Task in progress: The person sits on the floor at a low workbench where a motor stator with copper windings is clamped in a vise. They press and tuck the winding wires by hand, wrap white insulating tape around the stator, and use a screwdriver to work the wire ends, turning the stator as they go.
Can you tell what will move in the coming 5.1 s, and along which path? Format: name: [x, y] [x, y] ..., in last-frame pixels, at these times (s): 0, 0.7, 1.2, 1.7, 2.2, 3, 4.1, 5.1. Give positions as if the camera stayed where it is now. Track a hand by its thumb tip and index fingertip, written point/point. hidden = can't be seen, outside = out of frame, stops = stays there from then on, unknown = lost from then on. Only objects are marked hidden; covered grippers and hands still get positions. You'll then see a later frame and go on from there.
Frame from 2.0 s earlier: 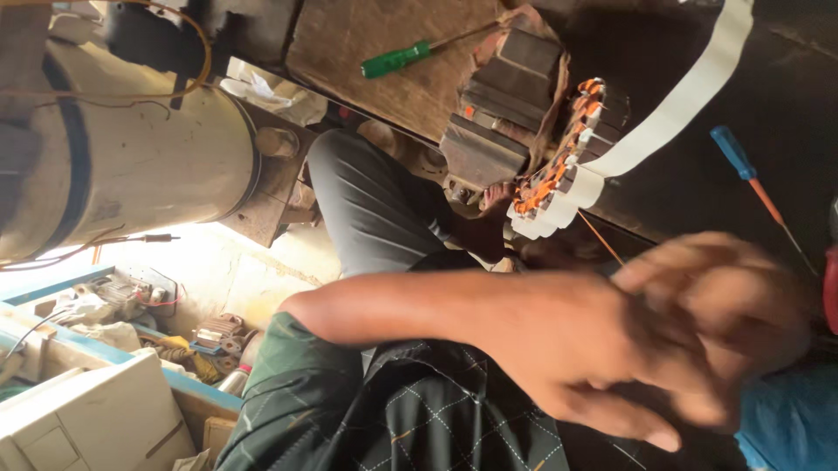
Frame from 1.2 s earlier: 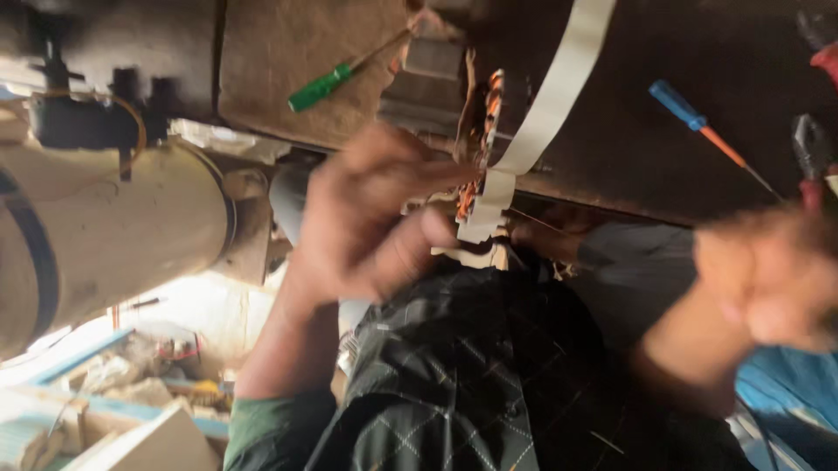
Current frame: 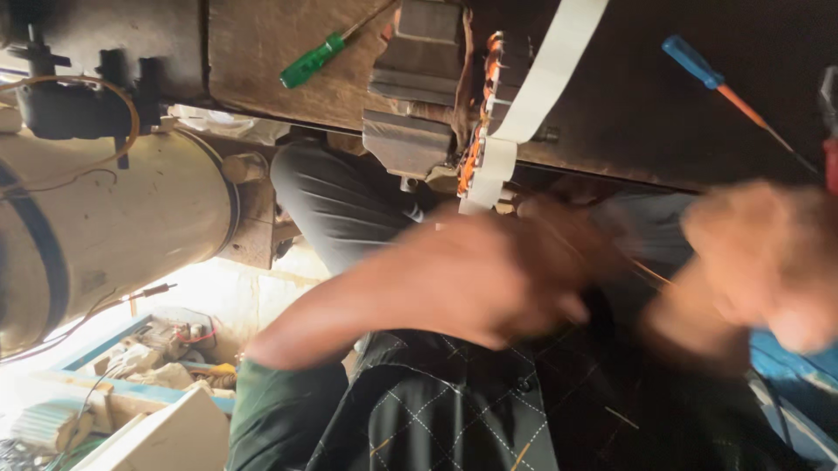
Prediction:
thin copper winding wire: [628, 262] hidden hidden [521, 188] [506, 201] [574, 201] [603, 222] [574, 198]
left hand: [556, 327]/[569, 290] [524, 270]/[534, 241] [544, 319]/[563, 280] [545, 323]/[564, 277] [543, 310]/[560, 271] [486, 176]/[484, 147] [536, 271]/[540, 212] [500, 213]/[490, 171]
right hand: [755, 288]/[755, 285] [627, 228]/[621, 219] [643, 221]/[636, 214] [635, 269]/[610, 252] [596, 264]/[566, 240] [736, 273]/[685, 272] [735, 266]/[722, 254] [691, 264]/[673, 261]

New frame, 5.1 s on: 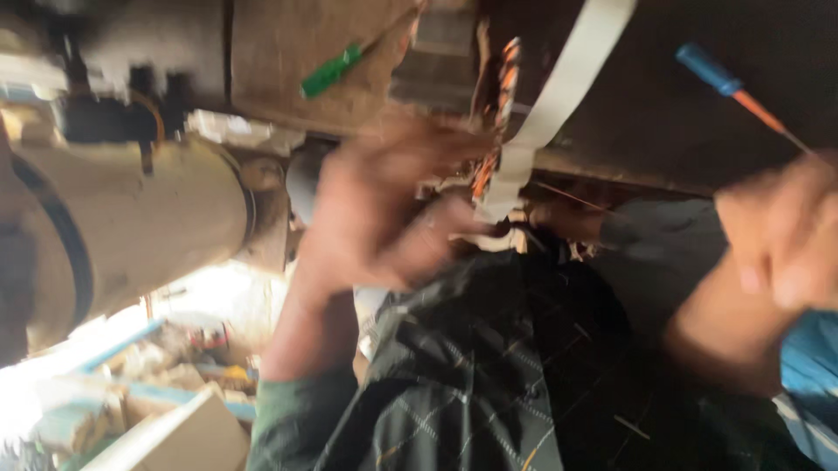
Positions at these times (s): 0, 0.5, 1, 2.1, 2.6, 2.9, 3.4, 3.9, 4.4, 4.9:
thin copper winding wire: [589, 204] hidden hidden [614, 185] [502, 190] [638, 290] [599, 251] [623, 280] [612, 251] [615, 246]
left hand: [515, 218]/[506, 177] [477, 158]/[487, 127] [487, 160]/[486, 139] [461, 187]/[458, 142] [441, 178]/[435, 155] [568, 343]/[600, 283] [597, 360]/[640, 290] [529, 340]/[519, 295] [527, 301]/[514, 245] [536, 281]/[520, 247]
right hand: [710, 271]/[690, 268] [671, 227]/[655, 226] [622, 193]/[609, 193] [672, 258]/[650, 252] [538, 211]/[536, 209] [741, 291]/[702, 290] [721, 304]/[742, 291] [713, 314]/[727, 308] [718, 295]/[697, 293] [723, 302]/[696, 286]

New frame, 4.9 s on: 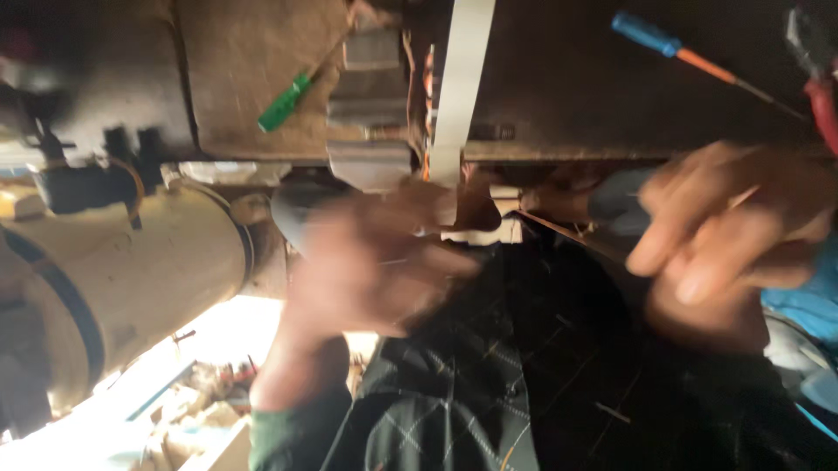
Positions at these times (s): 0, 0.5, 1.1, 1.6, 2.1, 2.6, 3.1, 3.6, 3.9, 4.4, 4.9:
thin copper winding wire: [563, 229] [551, 211] [596, 269] [570, 233] [533, 175] [521, 181] [508, 188] [494, 196] [534, 174] [497, 155] [469, 181]
left hand: [493, 275]/[474, 244] [472, 278]/[462, 230] [498, 363]/[506, 290] [551, 309]/[558, 232] [398, 194]/[398, 164] [503, 207]/[501, 174] [567, 324]/[580, 299] [629, 376]/[659, 299] [396, 186]/[396, 155] [382, 193]/[379, 174] [386, 181]/[383, 172]
right hand: [676, 267]/[648, 255] [615, 233]/[574, 240] [688, 274]/[677, 274] [714, 251]/[675, 264] [705, 158]/[694, 123] [589, 198]/[586, 181] [647, 226]/[627, 214] [669, 235]/[631, 228] [625, 210]/[600, 190] [548, 198]/[536, 181] [515, 199]/[507, 197]

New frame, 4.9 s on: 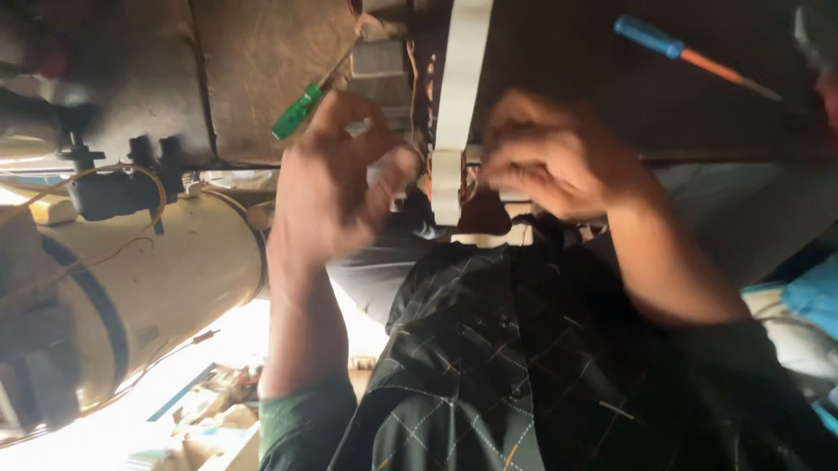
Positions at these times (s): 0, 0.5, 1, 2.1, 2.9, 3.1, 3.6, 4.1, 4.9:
thin copper winding wire: [474, 183] [477, 185] [485, 182] [492, 196] [542, 199] [479, 209] [484, 206] [500, 214] [487, 183]
left hand: [394, 184]/[391, 176] [431, 218]/[423, 197] [486, 307]/[500, 271] [473, 219]/[476, 180] [435, 237]/[432, 149] [564, 381]/[587, 314] [576, 377]/[612, 311] [563, 368]/[613, 294] [414, 181]/[414, 169]
right hand: [520, 200]/[512, 198] [548, 224]/[539, 206] [573, 239]/[563, 243] [541, 241]/[532, 241] [664, 233]/[632, 229] [602, 248]/[587, 240] [637, 254]/[612, 248] [669, 268]/[653, 259] [547, 178]/[533, 158]

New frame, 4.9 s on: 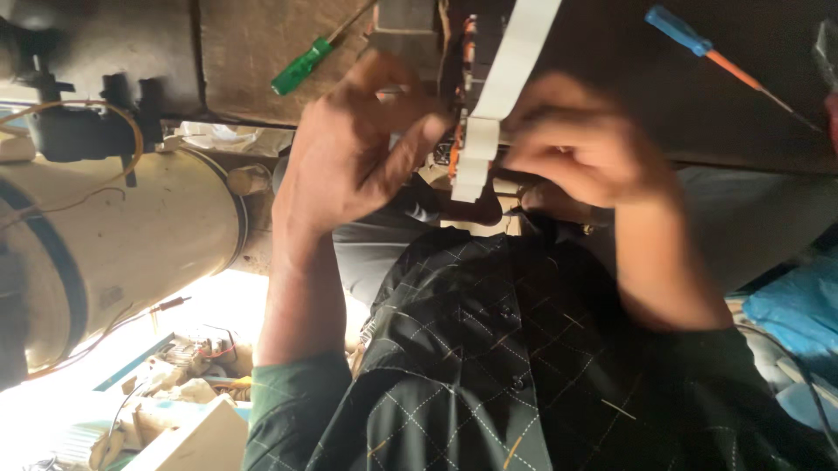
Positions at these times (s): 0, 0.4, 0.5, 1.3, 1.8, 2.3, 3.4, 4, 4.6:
thin copper winding wire: [501, 164] hidden hidden hidden [568, 171] [562, 168] [568, 167] [561, 190] [582, 213]
left hand: [426, 153]/[427, 141] [562, 286]/[572, 235] [467, 159]/[463, 146] [563, 246]/[535, 179] [454, 161]/[451, 113] [437, 168]/[436, 119] [448, 159]/[454, 108] [493, 215]/[508, 147] [551, 257]/[582, 199]
right hand: [562, 166]/[552, 143] [630, 216]/[625, 191] [568, 175]/[560, 146] [765, 260]/[811, 209] [776, 221]/[745, 245] [654, 216]/[627, 210] [688, 225]/[636, 223] [724, 254]/[697, 249] [741, 265]/[706, 267]

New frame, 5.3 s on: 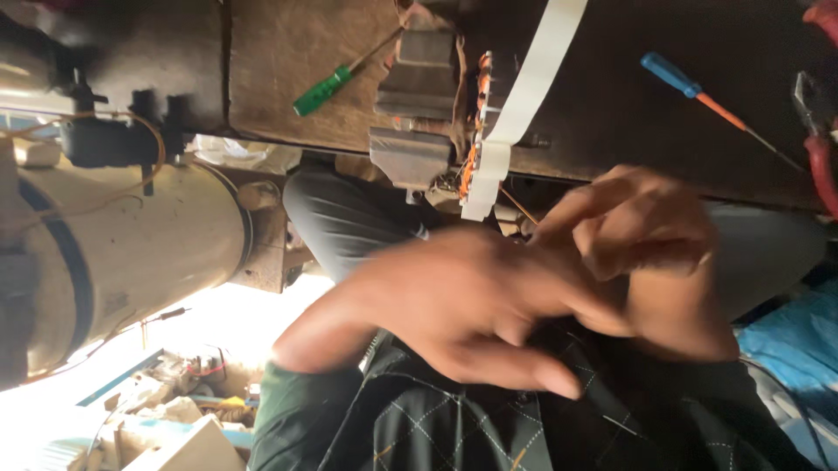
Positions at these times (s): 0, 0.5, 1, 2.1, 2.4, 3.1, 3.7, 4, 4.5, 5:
thin copper winding wire: [520, 207] [530, 200] [524, 204] [521, 201] [522, 165] [533, 205] [529, 207] [535, 179] [511, 170] hidden
left hand: [600, 379]/[639, 317] [626, 356]/[643, 307] [550, 360]/[531, 302] [608, 382]/[670, 298] [413, 179]/[413, 158] [635, 376]/[631, 320] [619, 397]/[670, 305] [427, 176]/[433, 154] [437, 179]/[431, 161] [476, 182]/[477, 169]
right hand: [628, 243]/[613, 249] [718, 251]/[671, 256] [696, 280]/[673, 277] [739, 267]/[671, 253] [579, 190]/[568, 181] [696, 264]/[696, 238] [685, 264]/[665, 263] [596, 196]/[580, 192] [551, 185]/[546, 175] [576, 196]/[580, 185]

